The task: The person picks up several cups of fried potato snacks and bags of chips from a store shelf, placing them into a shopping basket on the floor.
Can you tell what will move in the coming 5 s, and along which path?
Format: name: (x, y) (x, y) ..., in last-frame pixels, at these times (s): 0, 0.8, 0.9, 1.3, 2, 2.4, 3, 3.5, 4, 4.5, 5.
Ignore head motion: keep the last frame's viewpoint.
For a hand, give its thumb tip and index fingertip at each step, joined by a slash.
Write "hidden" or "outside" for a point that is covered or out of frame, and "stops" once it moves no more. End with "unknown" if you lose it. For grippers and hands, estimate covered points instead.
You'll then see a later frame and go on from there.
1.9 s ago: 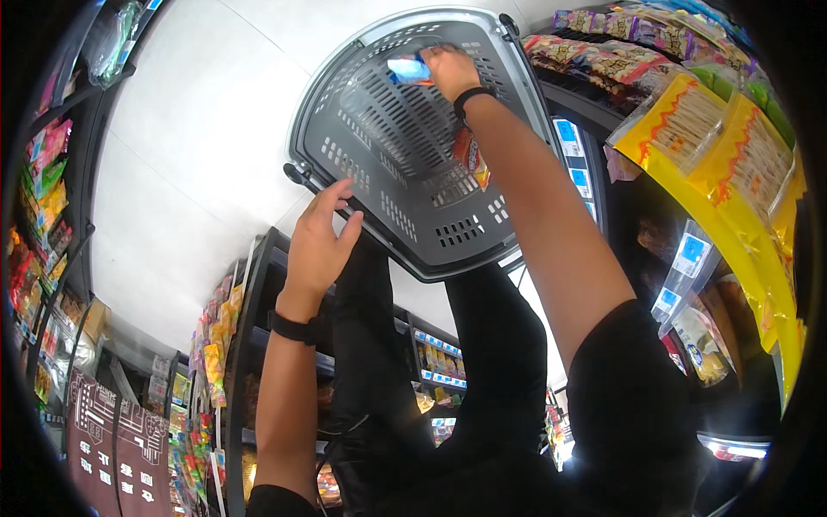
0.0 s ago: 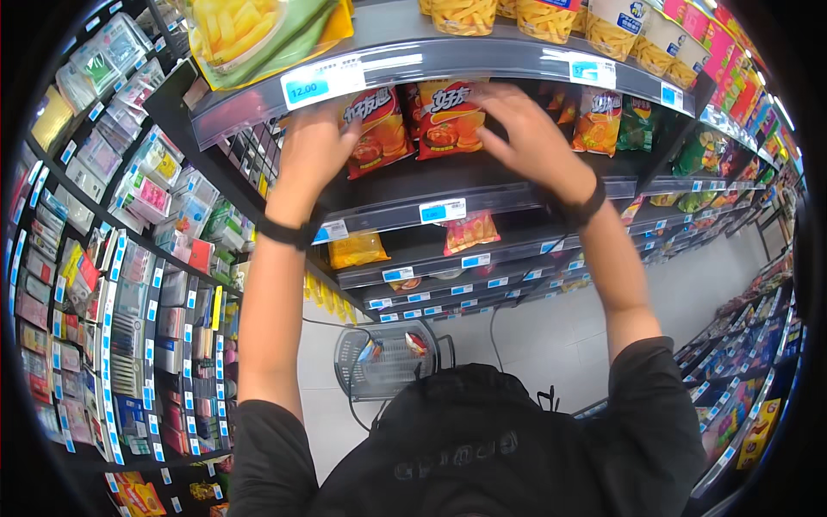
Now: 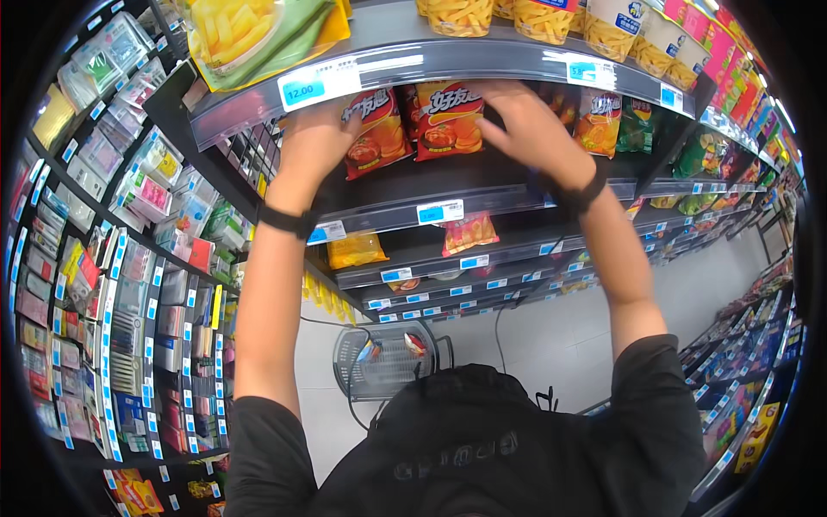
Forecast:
red chip bag: (375, 129) (375, 151) (371, 152) (254, 343) (358, 389) (393, 375) (397, 373) (410, 371) stops
red chip bag: (447, 120) (463, 139) (486, 140) (490, 261) (414, 358) stops
left hand: (352, 119)/(343, 94) (349, 164)/(338, 140) (338, 171)/(325, 148) (249, 378)/(238, 380) (360, 401)/(350, 396) (390, 384)/(389, 378) (412, 376)/(412, 377) (424, 368)/(422, 364) (420, 367)/(415, 369) (418, 368)/(410, 371) (360, 389)/(362, 388)
right hand: (478, 127)/(470, 98) (497, 139)/(476, 107) (515, 143)/(499, 112) (534, 248)/(521, 205) (418, 360)/(425, 347) (417, 363)/(418, 352) (420, 359)/(421, 349) (424, 364)/(426, 356) (425, 366)/(433, 359) (427, 367)/(436, 359) (410, 361)/(415, 363)

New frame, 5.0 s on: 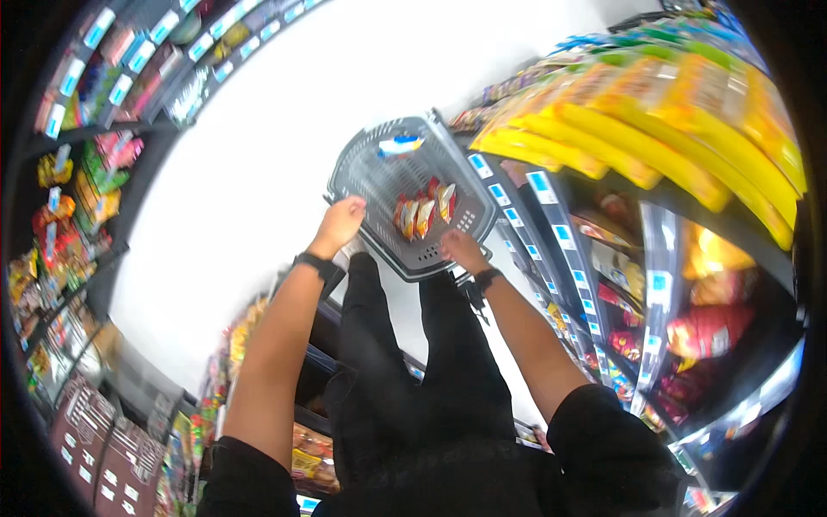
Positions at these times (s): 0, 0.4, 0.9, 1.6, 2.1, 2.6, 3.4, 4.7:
red chip bag: hidden hidden hidden hidden hidden (717, 464) (676, 435) (470, 228)
left hand: (361, 208)/(362, 204) (309, 229)/(316, 220) (472, 276)/(481, 249) (717, 436)/(727, 419) unknown
right hand: (444, 237)/(442, 243) (514, 315)/(514, 302) (713, 445)/(726, 430) unknown

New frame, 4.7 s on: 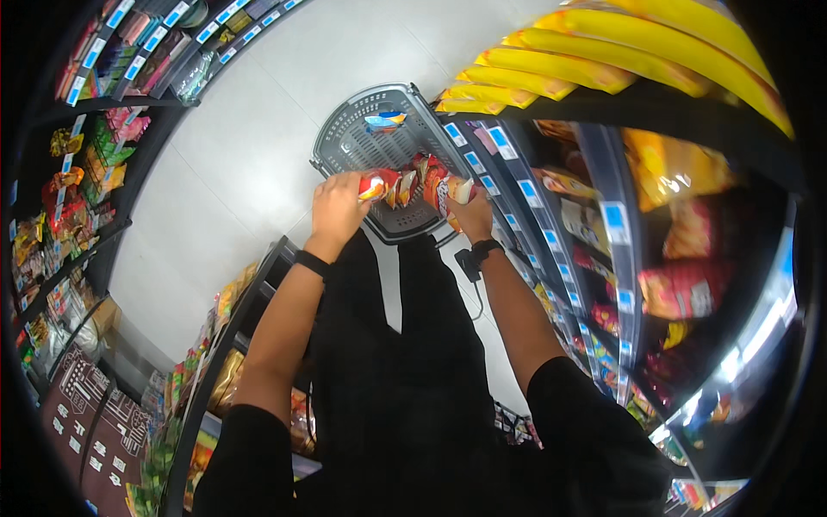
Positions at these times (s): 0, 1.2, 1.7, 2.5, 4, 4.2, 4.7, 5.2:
red chip bag: (443, 189) (420, 167) (420, 163) (416, 150) stops
red chip bag: (376, 185) (392, 142) (396, 153) stops
left hand: (365, 200)/(361, 178) (397, 158)/(394, 144) (405, 174)/(396, 168) (406, 200)/(402, 200) (396, 188)/(391, 192) (370, 179)/(368, 183) (304, 168)/(303, 170) (459, 204)/(465, 189)
right hand: (446, 198)/(469, 189) (414, 157)/(428, 163) (414, 158)/(426, 170) (401, 168)/(408, 170) (417, 183)/(424, 185) (438, 182)/(440, 186) (517, 262)/(513, 259) (641, 392)/(646, 381)

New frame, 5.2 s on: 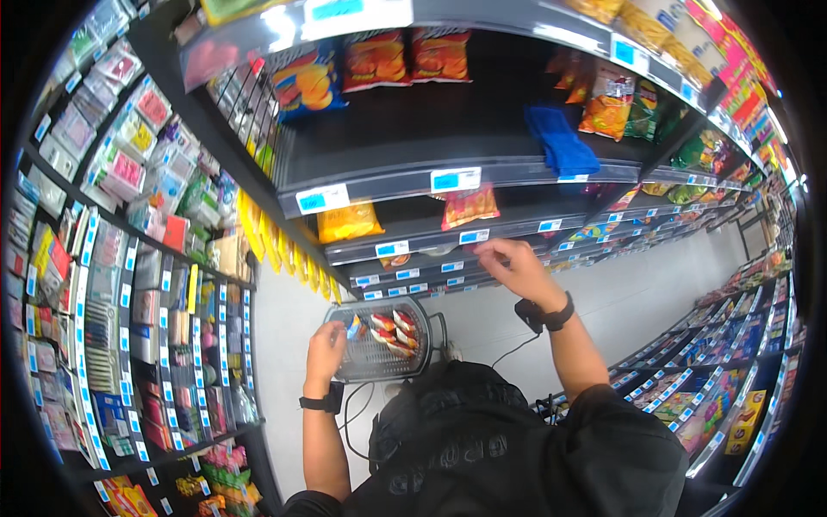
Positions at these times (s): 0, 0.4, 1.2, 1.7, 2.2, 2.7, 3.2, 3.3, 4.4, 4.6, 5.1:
red chip bag: (441, 56) (441, 56) (435, 69) (467, 79) (475, 131) (388, 225) (299, 297) (290, 309) (266, 312) (265, 315) (277, 359)
red chip bag: hidden hidden hidden hidden (432, 50) (432, 50) (432, 50) (432, 50) (492, 97) (512, 146) (407, 327)
left hand: (341, 334)/(340, 327) (360, 327)/(359, 317) (406, 312)/(402, 297) (402, 309)/(398, 295) (397, 269)/(380, 230) (356, 292)/(353, 249) (283, 356)/(287, 317) (276, 370)/(278, 332) (249, 358)/(257, 330) (248, 360)/(257, 336) (267, 390)/(271, 376)
right hand: (485, 262)/(481, 254) (472, 93)/(460, 57) (462, 35)/(464, 22) (492, 15)/(490, 9) (530, 102)/(509, 97) (438, 204)/(421, 174) (377, 39)/(388, 16) (372, 37)/(383, 15) (534, 80)/(530, 74) (560, 141)/(549, 128) (408, 327)/(410, 308)

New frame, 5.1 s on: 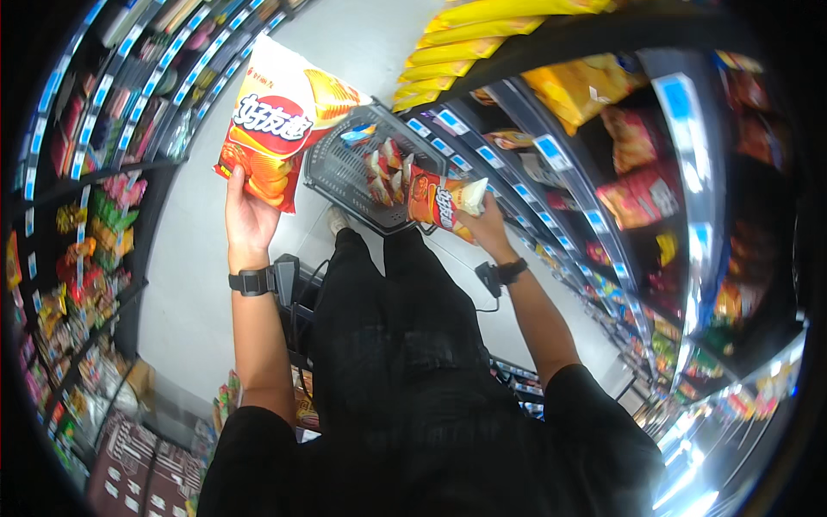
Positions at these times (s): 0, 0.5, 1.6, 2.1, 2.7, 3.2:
red chip bag: (280, 123) (268, 196) (346, 162) (337, 170) (344, 173) (337, 168)
red chip bag: (443, 202) (365, 180) (364, 170) stops
left hand: (237, 165)/(254, 143) (250, 217)/(260, 200) (341, 200)/(337, 193) (316, 208)/(317, 207) (306, 201)/(307, 200) (298, 192)/(299, 188)
right hand: (456, 212)/(471, 194) (367, 186)/(376, 170) (382, 193)/(384, 178) (350, 184)/(352, 174) (358, 187)/(362, 176) (406, 216)/(412, 220)

